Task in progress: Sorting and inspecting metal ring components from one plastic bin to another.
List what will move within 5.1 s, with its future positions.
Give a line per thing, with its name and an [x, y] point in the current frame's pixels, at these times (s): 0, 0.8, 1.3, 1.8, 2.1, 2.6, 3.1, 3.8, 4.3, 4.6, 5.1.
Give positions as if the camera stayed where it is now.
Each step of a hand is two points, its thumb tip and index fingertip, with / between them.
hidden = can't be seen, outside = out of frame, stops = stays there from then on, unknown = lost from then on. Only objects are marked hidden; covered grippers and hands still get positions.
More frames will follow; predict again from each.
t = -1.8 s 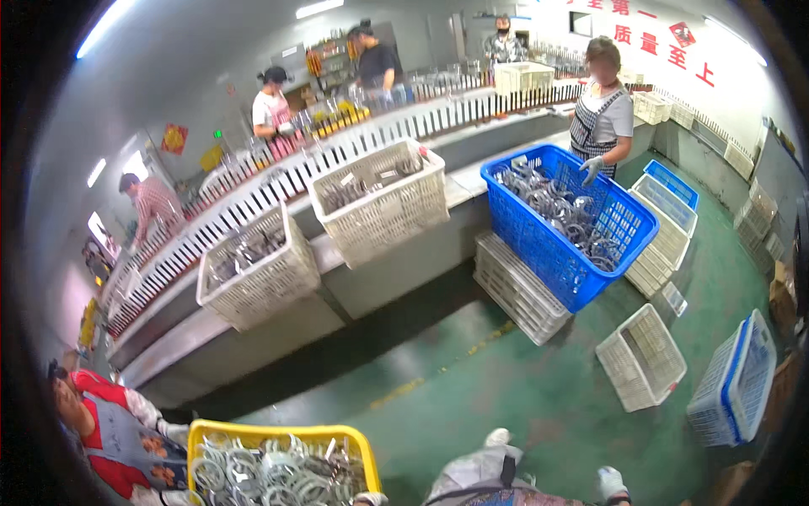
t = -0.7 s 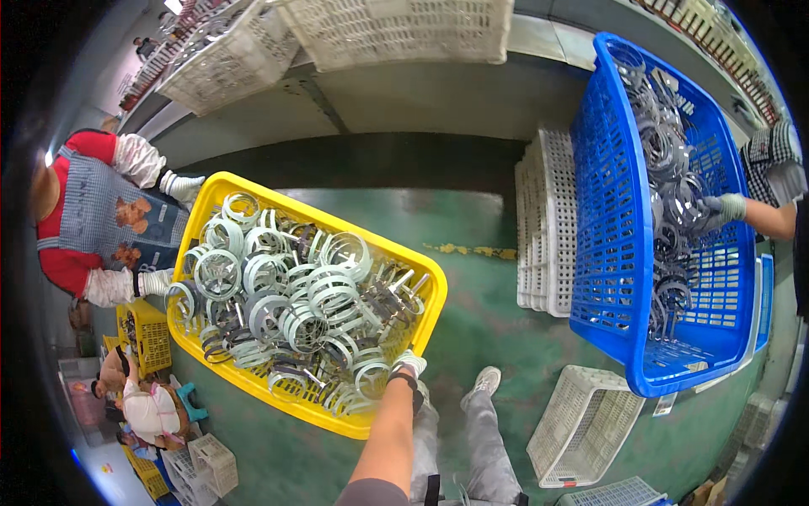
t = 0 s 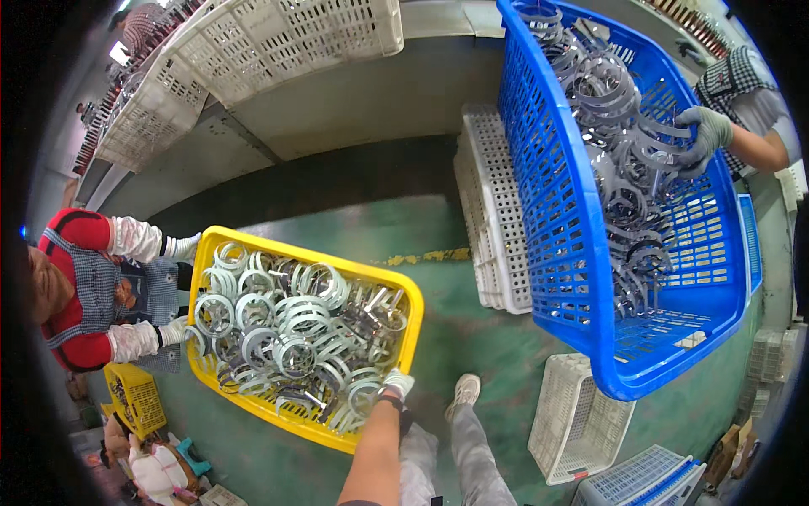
left hand: [410, 378]/[400, 375] [267, 454]/[269, 450] outside outside outside outside outside outside outside outside outside
right hand: outside [532, 453]/[530, 451] [493, 399]/[493, 393] [346, 444]/[352, 445] [285, 429]/[290, 425] [171, 410]/[176, 409] [198, 445]/[200, 446] [197, 505]/[197, 501] outside outside outside

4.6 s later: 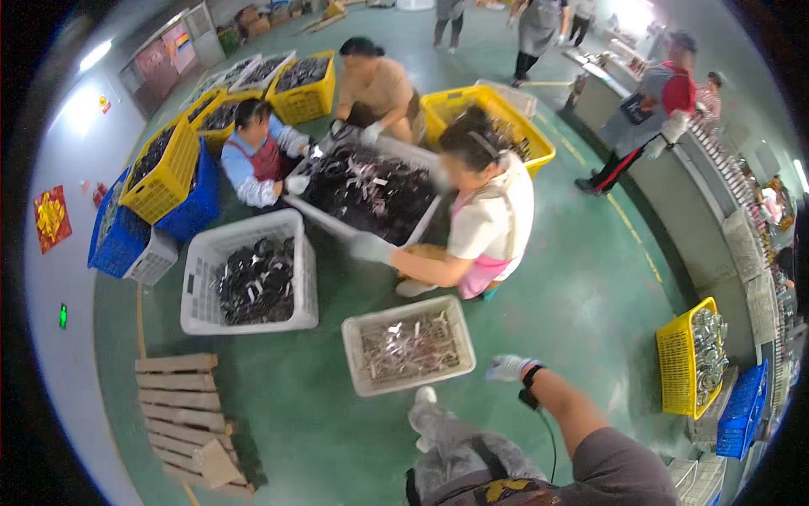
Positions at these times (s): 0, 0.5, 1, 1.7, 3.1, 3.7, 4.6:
white plastic basket: [408, 344] [408, 344] [401, 348] [400, 353] [601, 362] [629, 304] [646, 197]
left hand: outside/[349, 505] [346, 435]/[345, 433] [335, 447]/[331, 435] [348, 377]/[346, 374] [516, 321]/[519, 310] [573, 253]/[565, 247] [594, 162]/[591, 160]
right hand: [480, 376]/[486, 364] [409, 388]/[413, 382] [411, 383]/[419, 373] [474, 353]/[478, 347] [642, 440]/[644, 430] [662, 381]/[661, 377] [686, 255]/[685, 255]

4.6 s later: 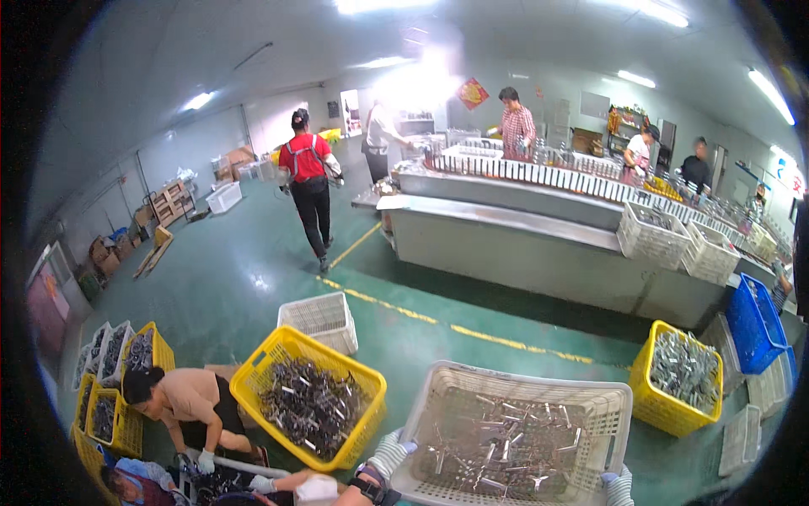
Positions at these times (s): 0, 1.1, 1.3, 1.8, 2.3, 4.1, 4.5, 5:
white plastic basket: [512, 439] [384, 238] [364, 219] [326, 201] [313, 185] [330, 147] [330, 143] [335, 140]
left hand: [414, 445]/[412, 432] [336, 272]/[334, 270] [323, 255]/[321, 253] [296, 229]/[293, 228] [286, 204]/[283, 205] [313, 150]/[314, 151] [315, 148]/[315, 149] [322, 142]/[323, 143]
right hand: [606, 473]/[606, 463] [444, 227]/[445, 226] [414, 203]/[415, 203] [366, 186]/[367, 185] [345, 175]/[345, 175] [346, 148]/[347, 148] [346, 140]/[347, 140] [348, 140]/[349, 140]

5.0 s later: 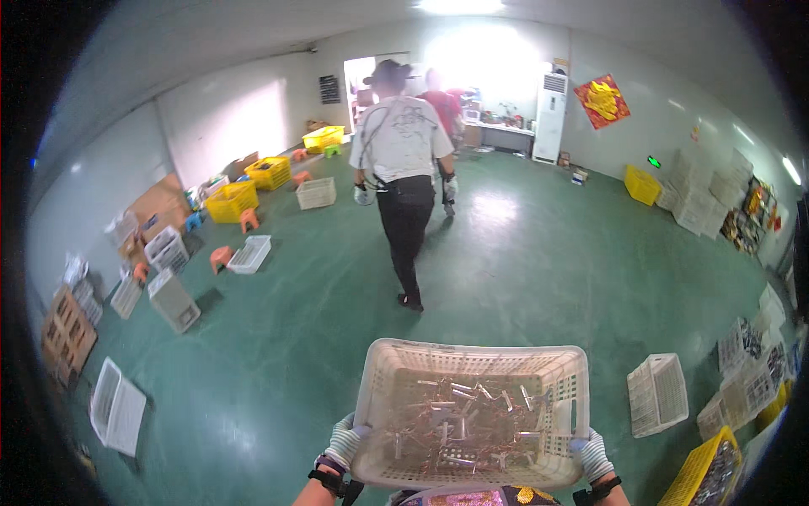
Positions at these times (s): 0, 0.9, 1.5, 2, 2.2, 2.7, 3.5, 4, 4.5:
white plastic basket: [471, 415] [410, 233] [398, 188] [396, 171] [394, 168] [380, 153] [361, 136] [349, 133] [338, 129]
left hand: [371, 434]/[372, 422] [354, 244]/[355, 242] [355, 201]/[355, 202] [361, 178]/[360, 180] [364, 170]/[363, 173] [356, 160]/[355, 163] [342, 143]/[341, 144] [331, 142]/[330, 143] [320, 138]/[320, 139]
right hand: [574, 445]/[573, 436] [480, 248]/[479, 246] [450, 188]/[449, 188] [437, 172]/[438, 173] [428, 168]/[428, 170] [411, 150]/[411, 151] [390, 130]/[390, 130] [371, 127]/[372, 128] [357, 121]/[358, 124]

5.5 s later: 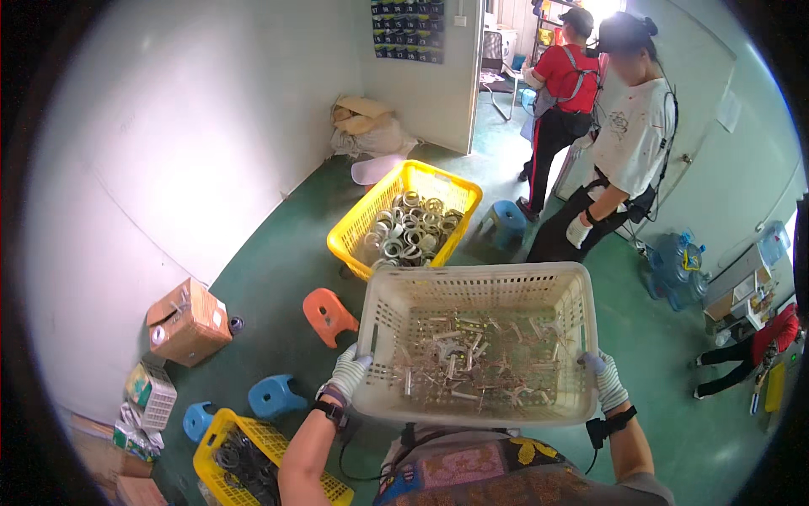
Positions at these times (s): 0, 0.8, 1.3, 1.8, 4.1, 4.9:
white plastic basket: [475, 343] [429, 213] [422, 194] [428, 199] [415, 152] [468, 177]
left hand: [367, 357]/[367, 345] [360, 228]/[373, 233] [373, 240]/[392, 248] [382, 262]/[396, 264] [428, 274]/[433, 281] [452, 230]/[457, 236]
right hand: [587, 355]/[580, 358] [506, 172]/[504, 190] [416, 131]/[423, 138] [418, 134]/[422, 143] [395, 163]/[414, 160] [435, 194]/[455, 194]

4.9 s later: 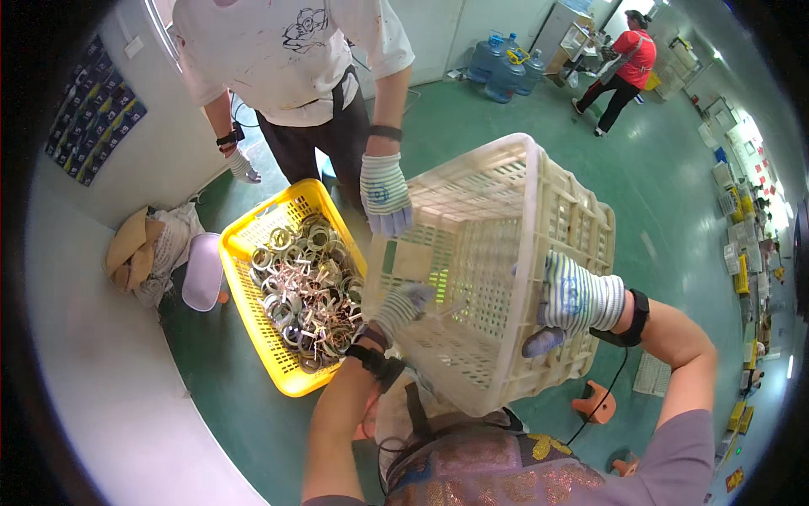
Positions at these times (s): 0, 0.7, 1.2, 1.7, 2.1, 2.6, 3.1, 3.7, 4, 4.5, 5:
white plastic basket: [490, 272] [497, 296] [515, 310] [510, 310] [497, 304] [492, 326] [516, 351] [513, 409] [518, 423] [516, 423] [505, 427]
handful of small metal parts: hidden hidden hidden hidden hidden [430, 291] [276, 327] [259, 323] [290, 339] [292, 364] [281, 339]
left hand: [424, 290]/[430, 287] [465, 312]/[461, 312] [493, 358]/[487, 357] [476, 330]/[477, 323] [509, 320]/[510, 314] [432, 281]/[430, 277] [270, 300]/[271, 299] [253, 297]/[253, 293] [282, 311]/[281, 306] [280, 342]/[281, 344] [267, 327]/[270, 328]
right hand: [532, 351]/[518, 312] [513, 385]/[541, 345] [531, 398]/[564, 362] [537, 405]/[558, 369] [538, 424]/[553, 388] [524, 408]/[535, 379] [520, 398]/[542, 397] [505, 424]/[514, 424] [510, 403]/[511, 405] [506, 397]/[504, 400] [485, 387]/[482, 391]

